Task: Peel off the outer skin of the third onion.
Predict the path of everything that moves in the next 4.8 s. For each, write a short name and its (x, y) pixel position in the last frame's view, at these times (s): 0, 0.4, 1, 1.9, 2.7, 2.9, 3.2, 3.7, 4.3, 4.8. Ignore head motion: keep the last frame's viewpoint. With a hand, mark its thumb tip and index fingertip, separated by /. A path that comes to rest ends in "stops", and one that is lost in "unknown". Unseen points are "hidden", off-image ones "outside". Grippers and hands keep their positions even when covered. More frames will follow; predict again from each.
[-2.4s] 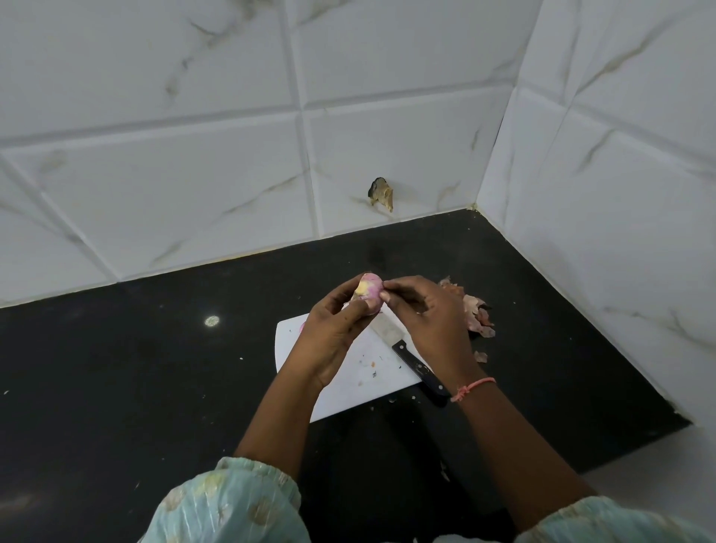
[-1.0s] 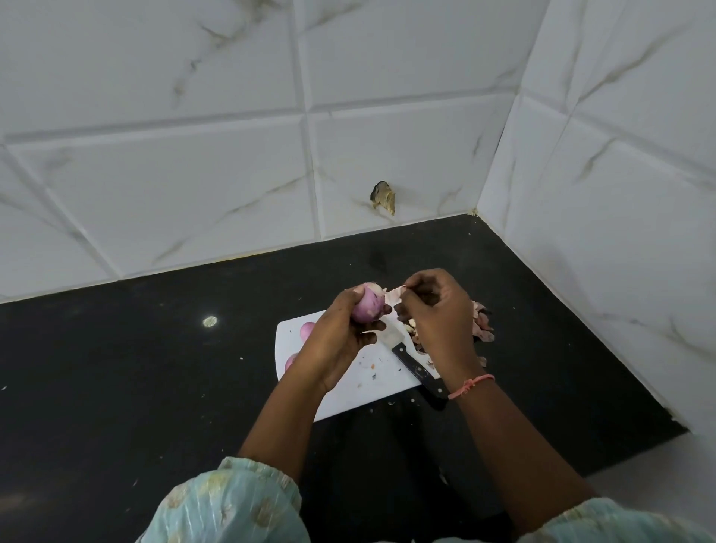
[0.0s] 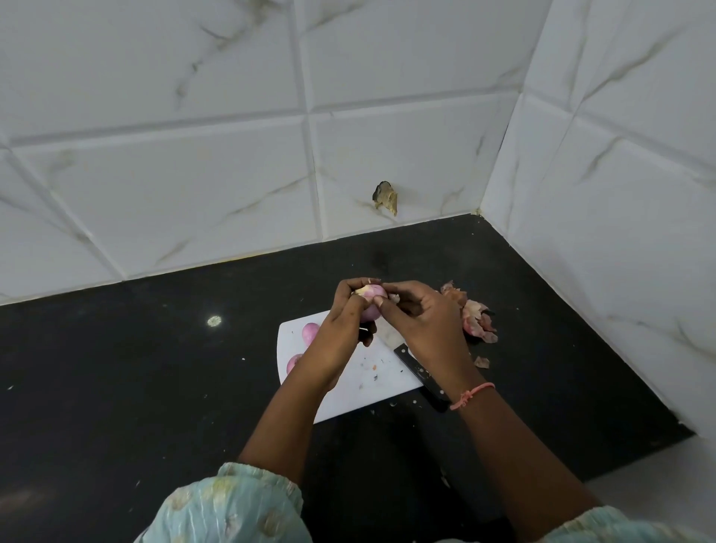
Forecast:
small red onion: (370, 301) (373, 302) (371, 302) (370, 296) (379, 301) (376, 303) (361, 297) (357, 300) (352, 297) (361, 295)
left hand: (372, 293)/(384, 289) (380, 288)/(385, 292) (369, 293)/(381, 292) (369, 281)/(381, 286) (380, 312)/(381, 284) (381, 303)/(380, 284) (386, 314)/(370, 278) (389, 316)/(356, 279) (379, 309)/(350, 278) (385, 312)/(367, 282)
right hand: (380, 296)/(381, 284) (381, 298)/(382, 285) (383, 296)/(382, 289) (376, 286)/(382, 275) (391, 284)/(388, 273) (392, 284)/(387, 273) (399, 286)/(386, 281) (403, 295)/(389, 287) (372, 296)/(375, 292) (412, 294)/(401, 294)

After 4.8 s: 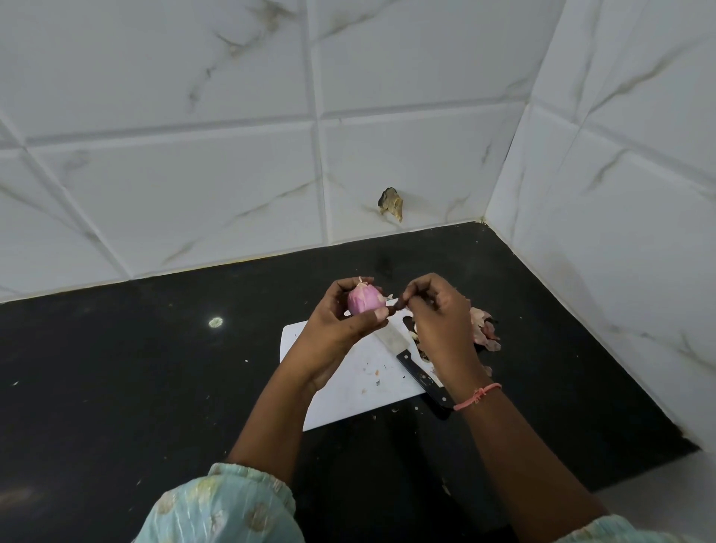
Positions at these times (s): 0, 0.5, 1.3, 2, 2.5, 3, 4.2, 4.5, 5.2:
left hand: (390, 317)/(373, 287) (383, 325)/(371, 281) (392, 319)/(366, 279) (386, 319)/(364, 278) (384, 317)/(362, 276) (389, 316)/(365, 270) (376, 311)/(365, 275) (389, 320)/(374, 275) (343, 275)/(379, 296)
right hand: (417, 300)/(406, 300) (380, 298)/(383, 294) (383, 301)/(383, 303) (383, 298)/(382, 304) (381, 293)/(385, 298) (455, 320)/(437, 320) (378, 293)/(380, 289) (390, 288)/(387, 287) (380, 291)/(375, 291)

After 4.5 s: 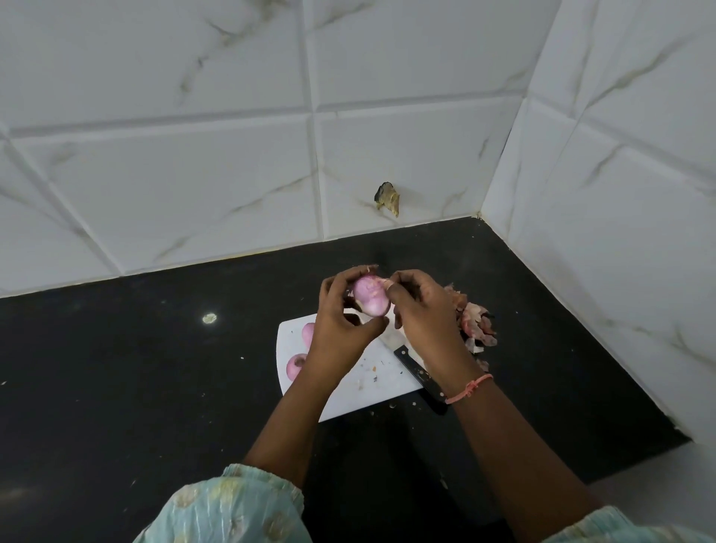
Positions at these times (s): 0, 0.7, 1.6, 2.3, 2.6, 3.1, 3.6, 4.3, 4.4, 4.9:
small red onion: (371, 296) (359, 299) (361, 304) (356, 315) (357, 308) (355, 303) stops
left hand: (387, 316)/(373, 271) (341, 271)/(377, 292) (349, 267)/(372, 302) (356, 284)/(373, 315) (354, 282)/(379, 296) (340, 295)/(363, 288) (349, 292)/(363, 287) stops
right hand: (389, 284)/(386, 283) (379, 288)/(373, 287) (376, 303)/(373, 296) (377, 301)/(372, 304) (387, 292)/(378, 291) (425, 296)/(418, 282) (375, 307)/(379, 304) stops

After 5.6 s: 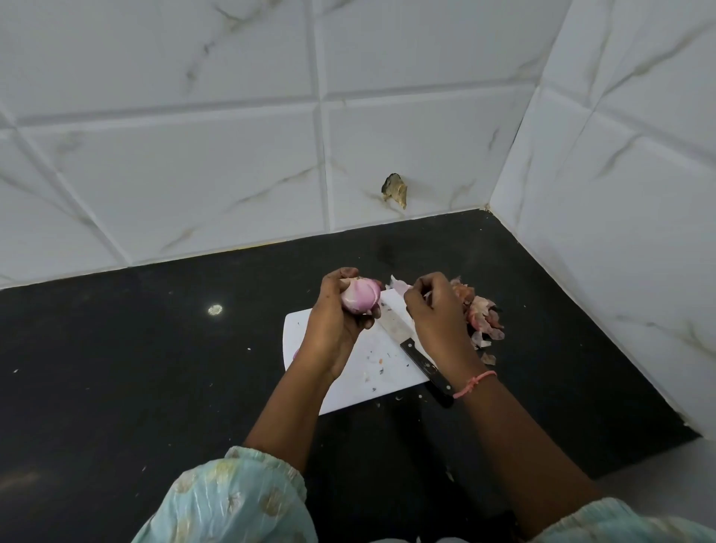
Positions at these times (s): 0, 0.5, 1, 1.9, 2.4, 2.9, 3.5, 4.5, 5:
small red onion: (360, 296) (366, 294) (371, 295) (370, 306) (374, 311) (374, 302) (376, 301) (376, 303) (374, 309)
left hand: (346, 285)/(358, 276) (349, 287)/(387, 290) (347, 262)/(389, 291) (363, 286)/(388, 311) (365, 293)/(392, 316) (355, 279)/(394, 293) (366, 281)/(395, 306) (355, 266)/(374, 295) (354, 274)/(372, 308)
right hand: (409, 290)/(411, 292) (469, 301)/(457, 302) (386, 292)/(380, 271) (389, 299)/(384, 285) (386, 308)/(386, 303) (393, 294)/(404, 293) (464, 307)/(461, 293) (389, 299)/(384, 289) (381, 298)/(377, 292)

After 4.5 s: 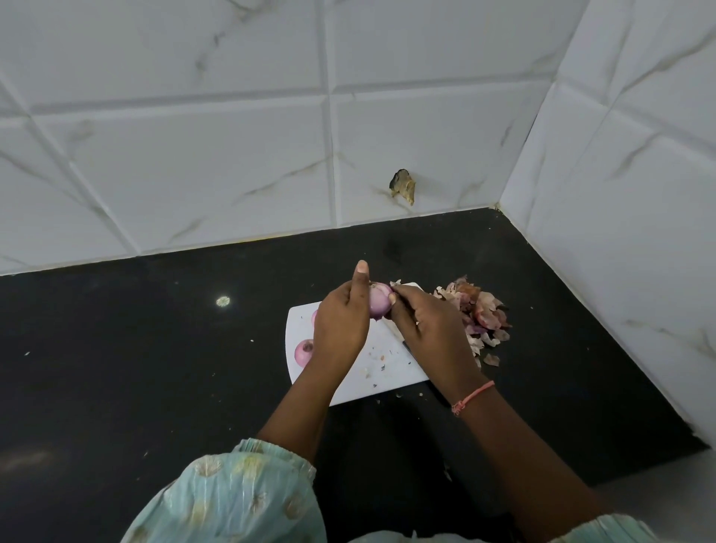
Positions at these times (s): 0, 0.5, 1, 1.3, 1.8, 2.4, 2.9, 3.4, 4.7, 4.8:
small red onion: (378, 299) (376, 305) (378, 307) (376, 291) (379, 307) (374, 313) (373, 311) (373, 305) (358, 308) (357, 308)
left hand: (359, 262)/(377, 292) (357, 269)/(374, 304) (362, 275)/(378, 308) (361, 265)/(383, 298) (364, 279)/(394, 317) (366, 294)/(393, 313) (367, 283)/(372, 328) (367, 279)/(372, 327) (353, 293)/(386, 311) (352, 295)/(383, 313)
right hand: (391, 295)/(387, 285) (384, 295)/(380, 288) (390, 299)/(384, 295) (396, 274)/(389, 271) (428, 300)/(432, 283) (372, 310)/(377, 303) (390, 297)/(387, 294) (384, 296)/(382, 293) (367, 308)/(373, 300) (368, 309)/(372, 302)

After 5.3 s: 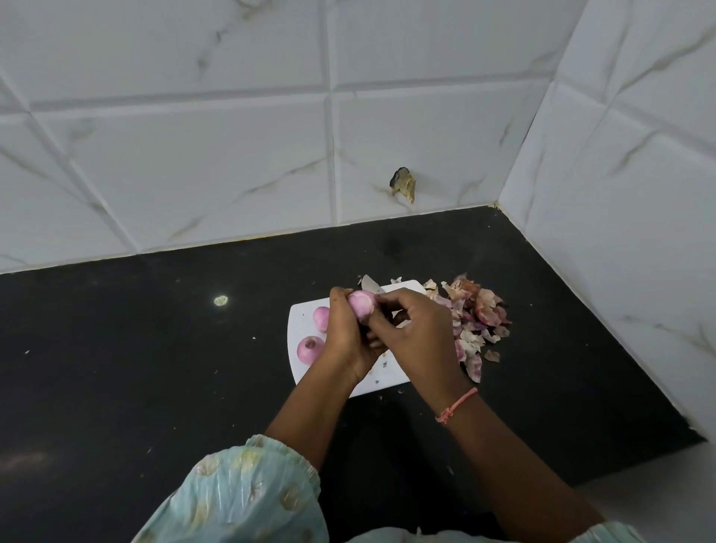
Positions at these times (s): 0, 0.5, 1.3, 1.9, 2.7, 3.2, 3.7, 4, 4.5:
small red onion: (360, 306) (360, 308) (361, 303) (359, 308) (378, 304) (379, 291) (378, 290) (377, 293) (372, 294)
left hand: (354, 296)/(376, 313) (352, 295)/(379, 311) (351, 284)/(378, 309) (350, 296)/(372, 310) (364, 275)/(388, 302) (367, 271)/(393, 289) (363, 272)/(396, 289) (364, 277)/(400, 289) (360, 277)/(392, 287)
right hand: (366, 306)/(373, 304) (373, 314)/(369, 300) (371, 302)/(370, 287) (367, 302)/(370, 297) (437, 294)/(437, 286) (379, 298)/(385, 278) (375, 286)/(382, 278) (386, 287)/(386, 283) (381, 296)/(380, 288)

